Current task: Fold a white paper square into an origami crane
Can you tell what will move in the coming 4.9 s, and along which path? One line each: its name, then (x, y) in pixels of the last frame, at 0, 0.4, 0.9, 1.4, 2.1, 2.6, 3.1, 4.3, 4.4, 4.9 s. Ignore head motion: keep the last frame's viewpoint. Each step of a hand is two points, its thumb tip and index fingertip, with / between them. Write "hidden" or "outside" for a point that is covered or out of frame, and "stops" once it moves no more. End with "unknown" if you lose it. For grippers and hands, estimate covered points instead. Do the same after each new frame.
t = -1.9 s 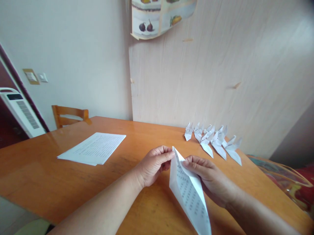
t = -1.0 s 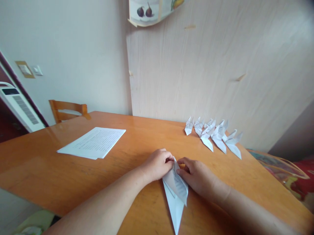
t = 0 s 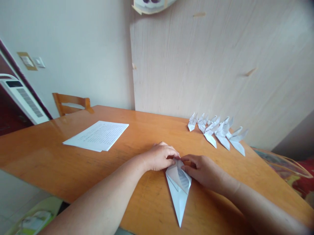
left hand: (176, 163)/(181, 162) (175, 165)/(181, 163) (174, 167)/(180, 164) (174, 167)/(179, 165) (173, 170)/(181, 163) (175, 170)/(181, 163) (179, 176)/(181, 162) (187, 184)/(180, 161) stops
right hand: (184, 167)/(180, 166) (188, 159)/(181, 157) (187, 188)/(180, 178) (182, 210)/(177, 176) (189, 204)/(182, 181) (184, 219)/(180, 193) (183, 228)/(176, 200) (194, 228)/(183, 205) (195, 222)/(184, 200) (201, 195)/(186, 179)

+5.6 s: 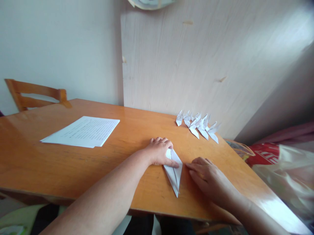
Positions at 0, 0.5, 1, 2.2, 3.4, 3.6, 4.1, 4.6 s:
partly folded white origami paper: (174, 170) (174, 168) (174, 168) (177, 162) stops
left hand: (180, 169)/(172, 151) (181, 168)/(176, 136) (180, 166)/(175, 130) (171, 147)/(174, 148) (170, 155)/(172, 157) (169, 154)/(172, 156) (173, 156)/(173, 158) (172, 156)/(179, 160)
right hand: (193, 170)/(185, 171) (183, 153)/(178, 151) (176, 147)/(173, 143) (178, 147)/(176, 142) (179, 151)/(175, 144) (178, 151)/(175, 144) (179, 149)/(177, 143) (180, 148)/(177, 143)

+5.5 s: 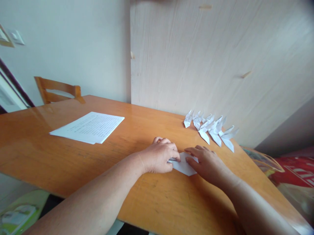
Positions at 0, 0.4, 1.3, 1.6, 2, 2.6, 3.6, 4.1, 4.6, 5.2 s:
partly folded white origami paper: (185, 164) (184, 177) (173, 179) (175, 179) (174, 181) (174, 181) (174, 181) stops
left hand: (171, 164)/(180, 165) (171, 153)/(178, 152) (177, 168)/(176, 169) (179, 173)/(178, 169) (178, 173)/(178, 167) (179, 174)/(175, 161) (181, 174)/(180, 159) (180, 174)/(180, 159) (181, 174)/(184, 158) (180, 173)/(183, 157)
right hand: (189, 158)/(184, 153) (190, 164)/(192, 168) (188, 174)/(193, 180) (194, 157)/(189, 156) (191, 157)/(181, 156) (189, 156)/(183, 157) (189, 152)/(184, 152) (188, 152)/(182, 152) (189, 150)/(187, 154) (188, 151)/(186, 155)

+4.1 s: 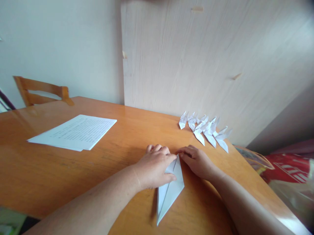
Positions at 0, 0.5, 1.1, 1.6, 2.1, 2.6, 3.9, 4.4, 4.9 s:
left hand: (176, 179)/(176, 164) (177, 179)/(180, 162) (176, 179)/(179, 161) (177, 179)/(179, 161) (176, 179)/(182, 160) (176, 179)/(182, 160) (175, 179)/(180, 160) (176, 179)/(182, 160) (176, 179)/(180, 164)
right hand: (183, 155)/(178, 155) (185, 153)/(183, 158) (184, 155)/(182, 159) (184, 155)/(184, 160) (185, 152)/(187, 160) (185, 154)/(185, 158) (184, 152)/(187, 160) (184, 152)/(186, 159) (182, 154)/(184, 159)

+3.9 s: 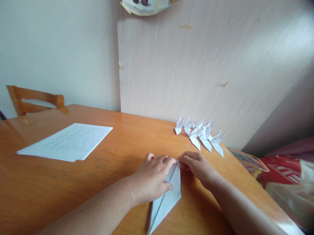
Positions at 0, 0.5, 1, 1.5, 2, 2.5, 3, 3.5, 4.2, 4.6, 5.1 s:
partly folded white origami paper: (166, 195) (166, 195) (167, 196) (166, 196) (167, 196) (167, 196) (166, 194) (165, 197) (168, 164) (167, 167) (167, 167)
left hand: (172, 187)/(176, 167) (172, 187)/(178, 167) (172, 187)/(176, 170) (173, 188)/(176, 181) (173, 189)/(174, 184) (173, 189)/(174, 184) (173, 190)/(175, 184) (172, 189)/(171, 179) (160, 168)/(164, 171) (165, 169)/(170, 163) (164, 171)/(167, 168)
right hand: (180, 158)/(183, 166) (180, 158)/(182, 166) (178, 160)/(180, 165) (178, 162)/(179, 166) (180, 159)/(181, 163) (175, 163)/(183, 165) (180, 159)/(183, 162) (174, 168)/(173, 168) (184, 176)/(187, 181) (177, 174)/(180, 179) (175, 154)/(172, 156)

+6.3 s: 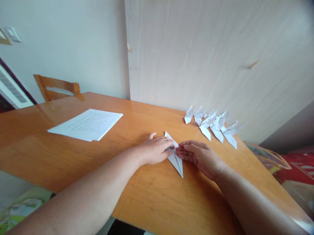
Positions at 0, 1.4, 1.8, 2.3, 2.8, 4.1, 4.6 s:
left hand: (171, 152)/(176, 150) (172, 153)/(175, 150) (172, 150)/(176, 151) (167, 148)/(176, 150) (167, 149)/(175, 150) (169, 152)/(167, 140) (169, 150)/(164, 146)
right hand: (184, 147)/(181, 146) (186, 159)/(184, 164) (180, 147)/(176, 148) (178, 156)/(177, 160) (179, 159)/(178, 165) (181, 151)/(181, 152) (181, 151)/(183, 153)

